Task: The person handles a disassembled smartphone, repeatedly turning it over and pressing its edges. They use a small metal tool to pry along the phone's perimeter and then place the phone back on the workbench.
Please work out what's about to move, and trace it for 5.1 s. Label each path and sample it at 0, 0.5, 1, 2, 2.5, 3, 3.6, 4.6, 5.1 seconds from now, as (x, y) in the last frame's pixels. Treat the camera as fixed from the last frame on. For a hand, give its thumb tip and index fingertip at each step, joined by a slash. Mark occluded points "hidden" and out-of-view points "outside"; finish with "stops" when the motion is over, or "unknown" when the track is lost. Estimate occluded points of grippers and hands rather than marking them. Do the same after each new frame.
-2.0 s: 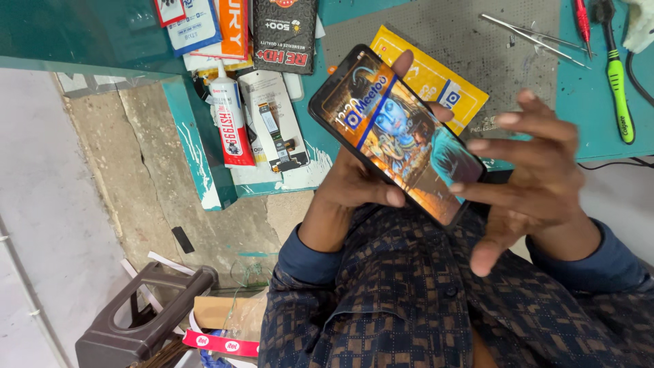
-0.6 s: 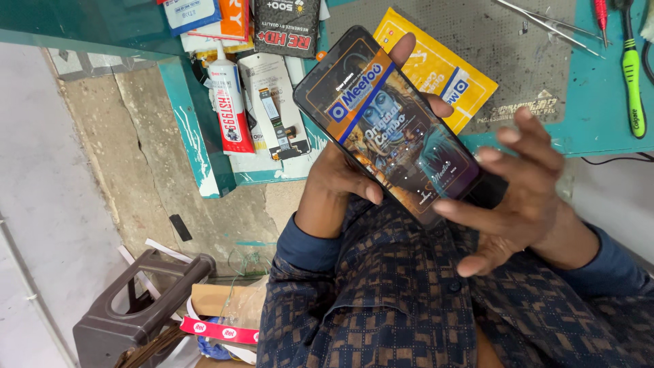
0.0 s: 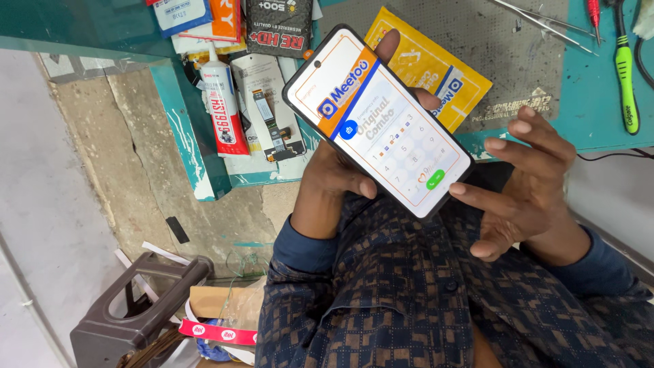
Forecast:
black smartphone with open back: (378, 123) (381, 113) (421, 98) (432, 77) (424, 81) (441, 75) (480, 155) (408, 95) (409, 98)
left hand: (377, 188)/(369, 53) (391, 178)/(378, 42) (451, 167)/(428, 81) (442, 125)/(410, 40) (446, 122)/(410, 30) (470, 142)/(419, 31) (470, 169)/(478, 73) (417, 116)/(369, 53) (414, 116)/(371, 53)
right hand: (478, 262)/(453, 191) (465, 244)/(450, 180) (458, 191)/(447, 100) (458, 158)/(434, 99) (480, 155)/(438, 92) (446, 173)/(436, 86) (447, 160)/(442, 77) (453, 127)/(476, 116) (460, 130)/(483, 112)

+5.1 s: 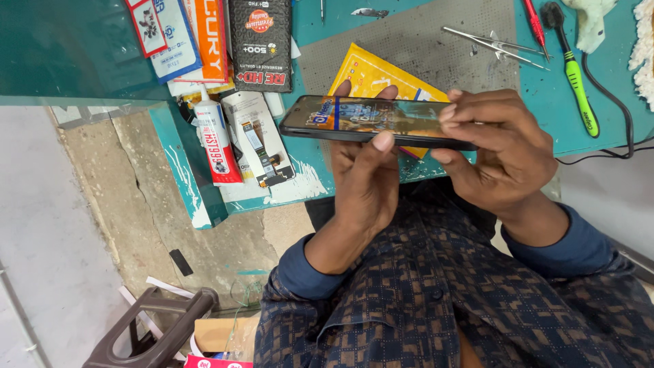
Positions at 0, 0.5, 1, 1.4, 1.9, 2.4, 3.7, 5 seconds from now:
black smartphone with open back: (381, 122) (384, 124) (385, 118) (382, 122) (378, 130) (376, 136) (387, 113) (380, 125)
left hand: (388, 138)/(347, 84) (396, 143)/(353, 90) (391, 135)/(354, 85) (386, 139)/(352, 84) (386, 158)/(351, 85) (393, 185)/(363, 78) (401, 126)/(350, 69) (396, 157)/(360, 72)
right hand: (428, 148)/(446, 130) (437, 143)/(450, 133) (435, 143)/(452, 129) (435, 160)/(473, 120) (510, 120)/(484, 74) (472, 156)/(428, 120) (420, 157)/(427, 129) (410, 188)/(412, 145)

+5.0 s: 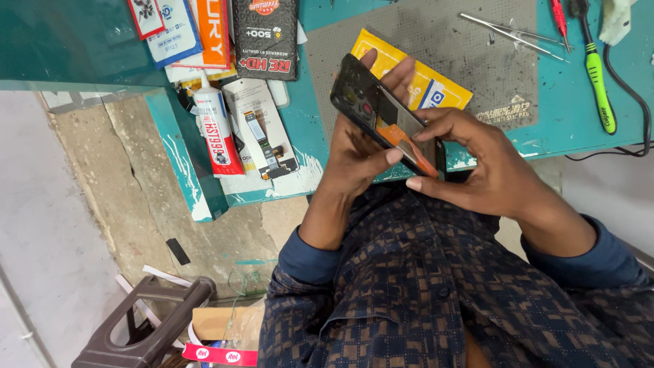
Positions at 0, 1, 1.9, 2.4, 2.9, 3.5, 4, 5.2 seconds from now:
black smartphone with open back: (388, 118) (400, 108) (387, 118) (382, 120) (394, 116) (405, 86) (406, 89) (408, 94)
yellow Meetoo packet: (413, 84) (413, 84) (413, 84) (413, 84) (407, 105) (413, 83) (409, 87) (412, 93)
left hand: (404, 151)/(369, 60) (379, 107)/(346, 50) (386, 128)/(368, 89) (401, 149)/(388, 99) (368, 154)/(349, 47) (377, 133)/(356, 48) (397, 163)/(363, 95) (391, 96)/(405, 74)
right hand: (417, 183)/(421, 138) (418, 171)/(457, 95) (410, 183)/(441, 128) (406, 188)/(438, 139) (416, 177)/(477, 115) (449, 114)/(489, 72) (464, 81)/(464, 51) (505, 81)/(517, 72)

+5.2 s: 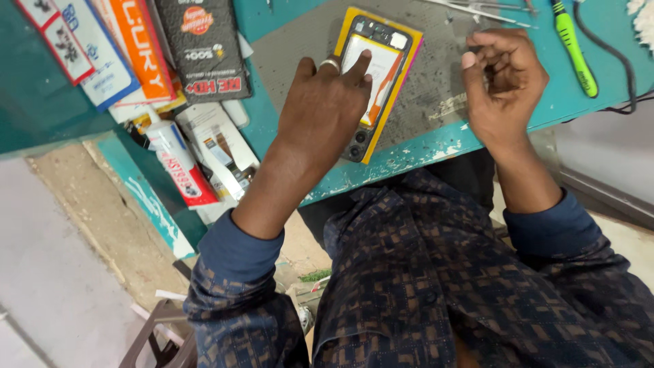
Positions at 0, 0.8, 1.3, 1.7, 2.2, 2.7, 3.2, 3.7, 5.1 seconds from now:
dark brown bottle: hidden hidden hidden hidden (463, 87) (461, 72) (446, 64) (453, 53) (442, 43)
left hand: (353, 89)/(363, 64) (349, 99)/(361, 65) (347, 93)/(360, 61) (377, 169)/(343, 123) (395, 158)/(379, 106) (388, 142)/(380, 103) (386, 142)/(378, 102) stops
right hand: (470, 52)/(481, 41) (540, 17)/(547, 19) unknown

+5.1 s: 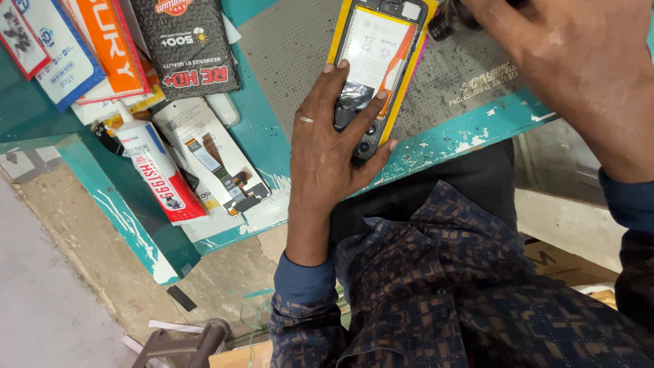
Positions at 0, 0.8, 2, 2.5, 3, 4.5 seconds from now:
black smartphone with open back: (375, 74) (375, 74) (375, 74) (375, 74) (375, 74) (360, 93)
yellow Meetoo packet: (379, 67) (379, 67) (379, 67) (379, 67) (379, 67) (359, 89)
dark brown bottle: (462, 13) (465, 36) hidden hidden hidden hidden
metal tweezers: outside outside outside outside outside (430, 52)
left hand: (393, 140)/(385, 93) (393, 141)/(385, 95) (388, 141)/(379, 95) (379, 127)/(374, 82) (379, 132)/(375, 84) (393, 172)/(319, 102)
right hand: (513, 21)/outside (480, 57)/(461, 34) outside unknown

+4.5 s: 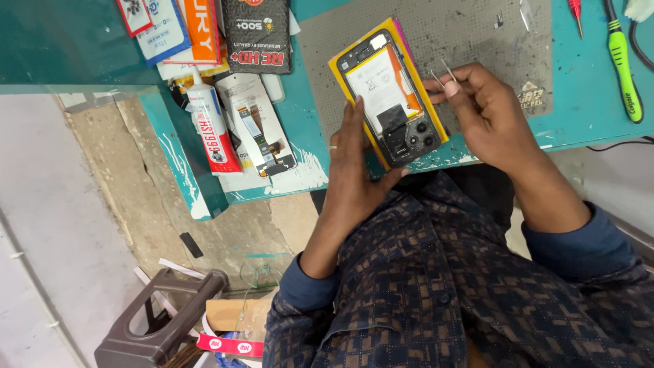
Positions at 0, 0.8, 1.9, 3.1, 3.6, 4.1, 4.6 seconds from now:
black smartphone with open back: (387, 98) (388, 102) (385, 101) (397, 107) stops
yellow Meetoo packet: (387, 94) (388, 95) (384, 95) (394, 101) stops
metal tweezers: (448, 80) (431, 89) (424, 100) (427, 79) (438, 80) (429, 86) (427, 92)
left hand: (402, 171)/(352, 99) (408, 137)/(408, 91) (408, 137)/(408, 97) (378, 74)/(362, 48) (418, 141)/(411, 93) (418, 141)/(413, 102) (420, 142)/(414, 101)
right hand: (442, 90)/(434, 87) (449, 120)/(438, 86) (434, 139)/(426, 95) (436, 90)/(429, 75) (444, 96)/(444, 77) (446, 112)/(430, 83) (434, 117)/(418, 82)

